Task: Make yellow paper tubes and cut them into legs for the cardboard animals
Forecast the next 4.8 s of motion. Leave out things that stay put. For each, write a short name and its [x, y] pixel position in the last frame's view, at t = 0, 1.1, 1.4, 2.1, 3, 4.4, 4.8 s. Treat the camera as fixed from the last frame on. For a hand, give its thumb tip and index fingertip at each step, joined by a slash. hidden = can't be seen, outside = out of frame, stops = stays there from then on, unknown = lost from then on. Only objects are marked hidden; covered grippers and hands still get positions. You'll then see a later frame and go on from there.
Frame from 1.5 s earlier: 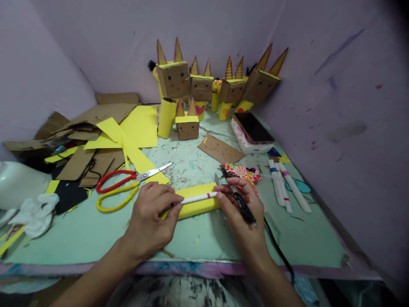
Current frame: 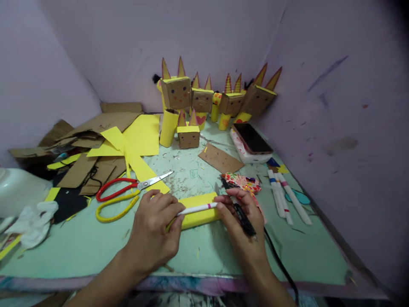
white marker with magenta band: [196, 209] [149, 222] [154, 221] [158, 221] stops
black pen: [239, 210] [233, 208] [234, 208] [234, 207] [220, 217] [195, 226] [198, 223]
long yellow paper tube: [194, 211] [179, 215] [178, 216] [180, 215] [173, 218] stops
left hand: [180, 214]/[187, 213] [129, 230]/[136, 225] [133, 226]/[141, 222] [134, 226]/[144, 227] [136, 225]/[146, 224] [133, 226]/[146, 226] [134, 227]/[144, 227]
right hand: [218, 201]/[228, 193] [214, 205]/[223, 192] [214, 205]/[223, 191] [212, 205]/[223, 192] [205, 215]/[207, 203] [189, 221]/[179, 217] [189, 218]/[183, 213]

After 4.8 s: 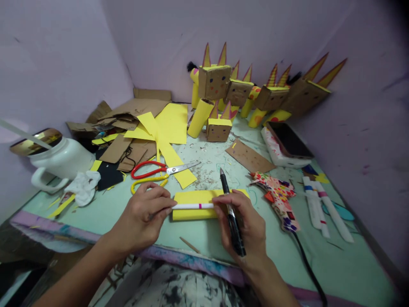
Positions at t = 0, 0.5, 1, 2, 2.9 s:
white marker with magenta band: [192, 206] [192, 206] [192, 208] [187, 210] [160, 162]
black pen: [231, 213] [242, 212] [231, 216] [251, 214] [229, 201]
long yellow paper tube: [210, 204] [210, 204] [210, 204] [210, 204] [201, 203]
left hand: [168, 206]/[177, 207] [169, 205]/[178, 207] [169, 205]/[179, 207] [164, 206]/[177, 211] [146, 169]/[154, 163]
right hand: [221, 208]/[218, 202] [230, 207]/[230, 202] [219, 208]/[218, 204] [234, 207]/[237, 198] [233, 219]/[218, 194]

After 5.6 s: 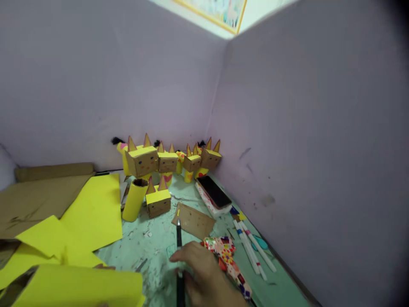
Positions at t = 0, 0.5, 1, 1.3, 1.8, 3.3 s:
black pen: [180, 266] [229, 222] [221, 224] [215, 225] hidden [221, 230]
short yellow paper tube: [135, 200] [135, 200] [135, 200] [135, 200] [133, 205] [68, 208]
right hand: [190, 277]/[172, 262] [232, 222]/[219, 225] [230, 230]/[220, 232] [230, 230]/[224, 233] [142, 196]/[151, 181] [149, 207]/[175, 185]

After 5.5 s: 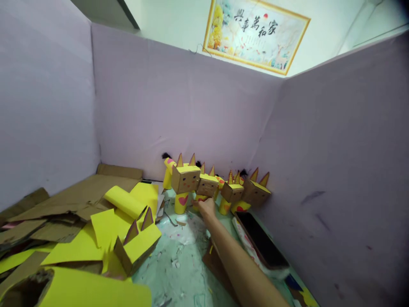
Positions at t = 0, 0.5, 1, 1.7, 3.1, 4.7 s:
long yellow paper tube: hidden hidden hidden [167, 269] outside [178, 274]
cardboard animal with pink heart: [206, 188] [212, 187] [225, 244] [210, 271] [210, 261] [219, 273]
right hand: [200, 193]/[202, 191] [203, 191]/[206, 189] [201, 273]/[206, 263] outside/[191, 283] outside/[197, 282] outside/[196, 302]

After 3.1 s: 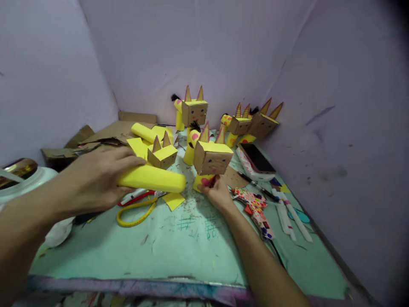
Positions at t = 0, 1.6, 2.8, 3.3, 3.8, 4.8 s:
black pen: [259, 187] [259, 187] [259, 187] [259, 187] [259, 187] [284, 233]
long yellow paper tube: [151, 178] [190, 168] [185, 168] [183, 167] [184, 168] [185, 165]
left hand: [136, 187]/[148, 165] [194, 197]/[193, 179] [196, 195]/[194, 180] [196, 194]/[193, 180] [196, 194]/[195, 181] [195, 195]/[192, 181]
right hand: [198, 185]/[203, 174] [201, 192]/[202, 181] [227, 200]/[227, 182] [307, 207]/[298, 207] [296, 196]/[289, 198] [286, 226]/[279, 216]

